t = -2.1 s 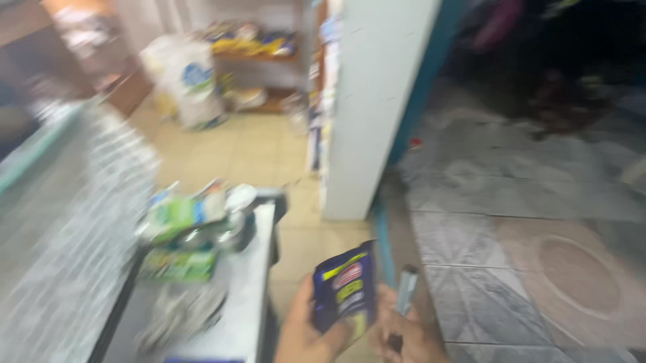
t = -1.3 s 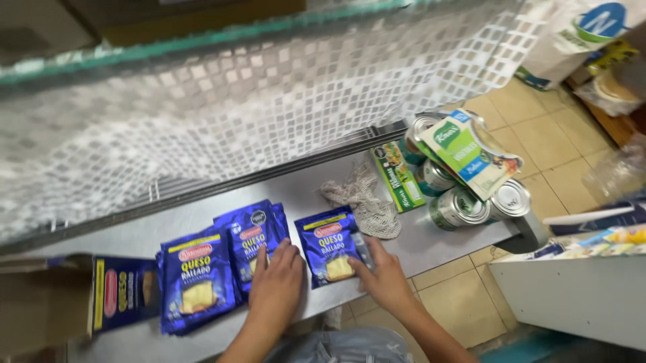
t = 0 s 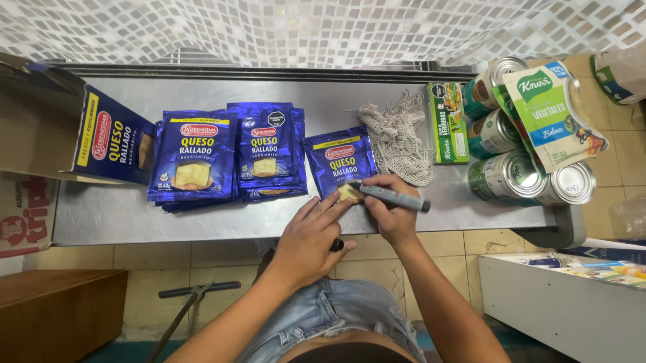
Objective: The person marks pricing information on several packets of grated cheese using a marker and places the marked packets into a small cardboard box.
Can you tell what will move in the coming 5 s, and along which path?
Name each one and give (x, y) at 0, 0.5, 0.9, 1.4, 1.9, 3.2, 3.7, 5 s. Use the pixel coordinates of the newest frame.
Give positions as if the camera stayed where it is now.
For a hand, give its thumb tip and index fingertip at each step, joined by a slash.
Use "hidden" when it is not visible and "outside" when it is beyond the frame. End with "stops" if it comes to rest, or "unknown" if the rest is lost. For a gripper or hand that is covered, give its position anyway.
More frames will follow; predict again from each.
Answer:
grey and black marker: (390, 197) (381, 195) (380, 197) (388, 188) (385, 188) (436, 195) (438, 199) (449, 210)
blue cheese packet with yellow stripe: (341, 166) (341, 166) (341, 166) (341, 166) (341, 166) (338, 145) stops
blue cheese packet with black octagon: (263, 144) (263, 144) (263, 144) (263, 144) (263, 144) (263, 144) (266, 143) (375, 180)
left hand: (359, 249)/(336, 241) (357, 250)/(337, 242) (356, 249)/(336, 241) (357, 249)/(336, 241) (357, 249)/(335, 241) (359, 235)/(338, 227) (271, 190)/(266, 185) (381, 222)/(369, 229)
right hand: (366, 202)/(368, 187) (358, 202)/(357, 190) (356, 205)/(355, 194) (366, 198)/(364, 187) (363, 198)/(361, 189) (414, 201)/(412, 195) (420, 190)/(425, 177) (420, 213)/(424, 204)

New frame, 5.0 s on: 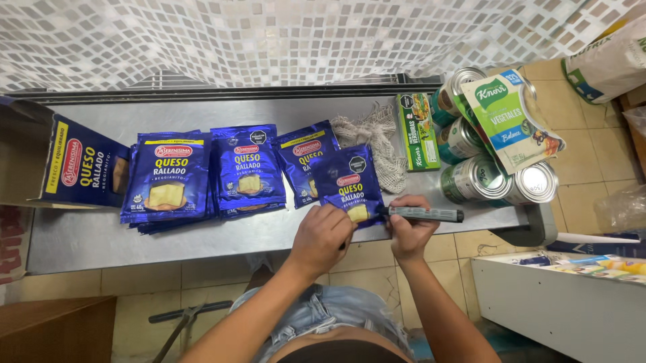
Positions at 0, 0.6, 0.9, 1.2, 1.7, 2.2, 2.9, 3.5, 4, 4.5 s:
grey and black marker: (421, 214) (386, 225) (385, 226) (392, 223) (393, 221) (391, 220) (395, 219) (425, 208) (437, 207) (426, 205)
black marker cap: hidden hidden hidden hidden hidden hidden hidden (314, 180) (274, 123) (257, 214)
blue cheese packet with black octagon: (349, 189) (349, 187) (349, 187) (349, 187) (349, 187) (349, 187) (349, 187) (352, 197) (326, 150) (314, 135)
left hand: (356, 230)/(346, 237) (340, 255)/(338, 255) (339, 256)/(338, 256) (338, 257)/(337, 256) (338, 259)/(338, 256) (338, 258)/(337, 256) (339, 257)/(337, 257) (323, 183)/(312, 187) (295, 133)/(278, 136) (261, 216)/(254, 215)
right hand: (393, 218)/(397, 209) (364, 227)/(365, 219) (362, 228)/(363, 222) (366, 227)/(368, 220) (368, 224)/(369, 219) (368, 224)/(369, 217) (371, 222)/(373, 217) (398, 213)/(400, 210) (415, 209)/(416, 199) (405, 199)/(408, 187)

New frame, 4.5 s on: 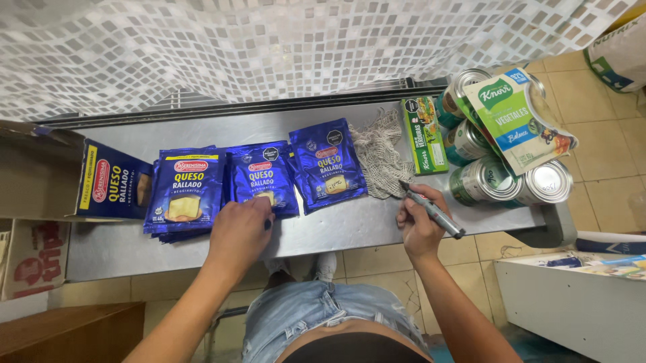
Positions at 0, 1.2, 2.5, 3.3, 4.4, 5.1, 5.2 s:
grey and black marker: (432, 210) (402, 221) (375, 227) (379, 223) (428, 206) (422, 207) (419, 207)
black marker cap: (268, 224) (318, 256) (314, 254) (315, 255) (255, 216) (286, 251) (295, 258)
blue cheese packet with black octagon: (262, 180) (335, 209) (332, 207) (332, 207) (316, 166) (314, 149) (314, 149)
blue cheese packet with yellow stripe: hidden (242, 193) (242, 193) (242, 193) (242, 193) (271, 206) (279, 210)
left hand: (272, 225)/(265, 225) (345, 251)/(322, 259) (340, 250)/(317, 259) (339, 250)/(317, 258) (270, 197)/(267, 218) (289, 252)/(282, 249) (299, 260)/(296, 246)
right hand: (411, 205)/(413, 192) (374, 228)/(374, 216) (356, 236)/(350, 229) (360, 232)/(355, 225) (407, 213)/(401, 204) (401, 213)/(395, 204) (399, 215)/(394, 203)

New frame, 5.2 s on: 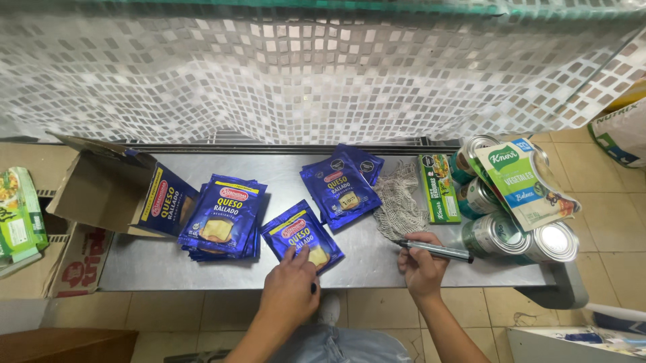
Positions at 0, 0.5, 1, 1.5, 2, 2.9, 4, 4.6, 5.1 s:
grey and black marker: (434, 250) (358, 260) (349, 267) (350, 263) (353, 263) (397, 256) (418, 281) (413, 275) (362, 275)
black marker cap: (313, 288) (300, 288) (297, 288) (298, 289) (297, 288) (290, 314) (264, 226) (214, 264) (336, 291)
blue cheese packet with yellow stripe: (302, 240) (308, 248) (306, 250) (306, 250) (306, 250) (312, 275) (351, 191) stops
blue cheese packet with yellow stripe: (224, 214) (224, 214) (224, 214) (224, 214) (224, 214) (224, 214) (224, 214) (225, 218) (301, 253)
left hand: (316, 290)/(315, 277) (330, 292)/(303, 296) (328, 292)/(304, 296) (326, 293)/(303, 297) (325, 292)/(301, 297) (322, 337)/(292, 315) (278, 227)/(269, 233) (229, 253)/(231, 251) (341, 291)/(335, 295)
right hand: (414, 255)/(410, 244) (342, 273)/(335, 266) (332, 278)/(325, 270) (334, 275)/(329, 268) (336, 275)/(331, 269) (377, 262)/(373, 256) (401, 274)/(400, 268) (392, 269)/(393, 260) (342, 279)/(340, 264)

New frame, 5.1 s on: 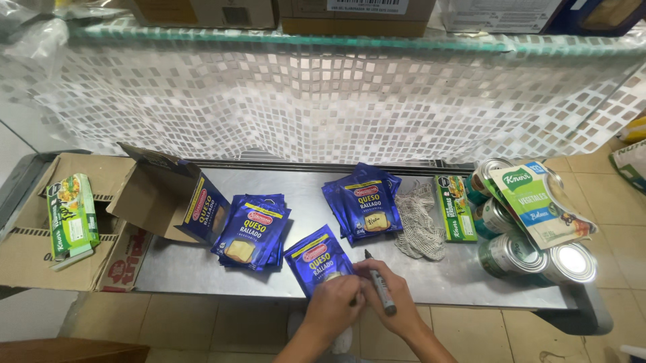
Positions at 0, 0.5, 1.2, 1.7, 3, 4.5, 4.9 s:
grey and black marker: (380, 284) (370, 280) (353, 275) (354, 275) (385, 269) (439, 301) (410, 297)
black marker cap: (353, 300) (299, 304) hidden hidden hidden (255, 282) (274, 297)
blue cheese packet with yellow stripe: (320, 263) (320, 259) (316, 256) (316, 256) (324, 265) (372, 213) (372, 213)
blue cheese packet with yellow stripe: (250, 233) (250, 233) (250, 233) (250, 233) (250, 233) (253, 238) (323, 260)
left hand: (358, 301)/(353, 304) (323, 300)/(309, 301) (318, 299)/(297, 307) (318, 297)/(298, 305) (312, 320)/(298, 308) (256, 276)/(265, 261) (341, 294)/(340, 291)
right hand: (360, 287)/(358, 273) (348, 285)/(340, 272) (334, 285)/(333, 278) (335, 284)/(334, 278) (365, 274)/(365, 267) (416, 304)/(413, 298) (390, 293)/(389, 279)

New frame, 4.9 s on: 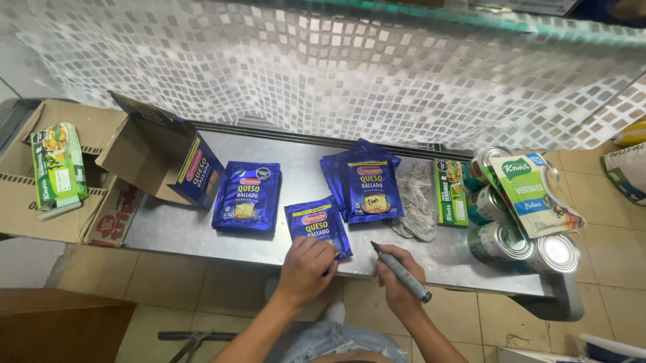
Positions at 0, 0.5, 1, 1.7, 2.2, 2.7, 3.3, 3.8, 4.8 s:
grey and black marker: (401, 272) (365, 252) (347, 251) (350, 250) (352, 248) (374, 251) (451, 285) (470, 298) (377, 268)
black marker cap: (267, 262) (290, 282) (287, 280) (287, 280) (287, 281) (286, 287) (345, 219) (236, 233) (307, 284)
blue cheese packet with yellow stripe: (318, 231) (315, 231) (311, 230) (311, 230) (311, 230) (312, 235) (381, 179) (371, 185) (371, 185)
blue cheese packet with black octagon: (248, 196) (248, 196) (248, 196) (248, 196) (248, 196) (248, 196) (248, 196) (249, 197) (315, 227)
left hand: (333, 264)/(333, 262) (317, 277)/(295, 288) (315, 274)/(293, 288) (313, 272)/(294, 287) (313, 273)/(293, 288) (301, 276)/(287, 291) (363, 209)/(348, 225) (255, 239)/(238, 246) (330, 270)/(311, 287)
right hand: (382, 267)/(382, 254) (343, 260)/(341, 250) (330, 262)/(326, 252) (331, 259)/(329, 251) (334, 257)/(332, 248) (353, 255)/(355, 244) (427, 281)/(427, 270) (448, 294)/(444, 280) (357, 273)/(352, 259)

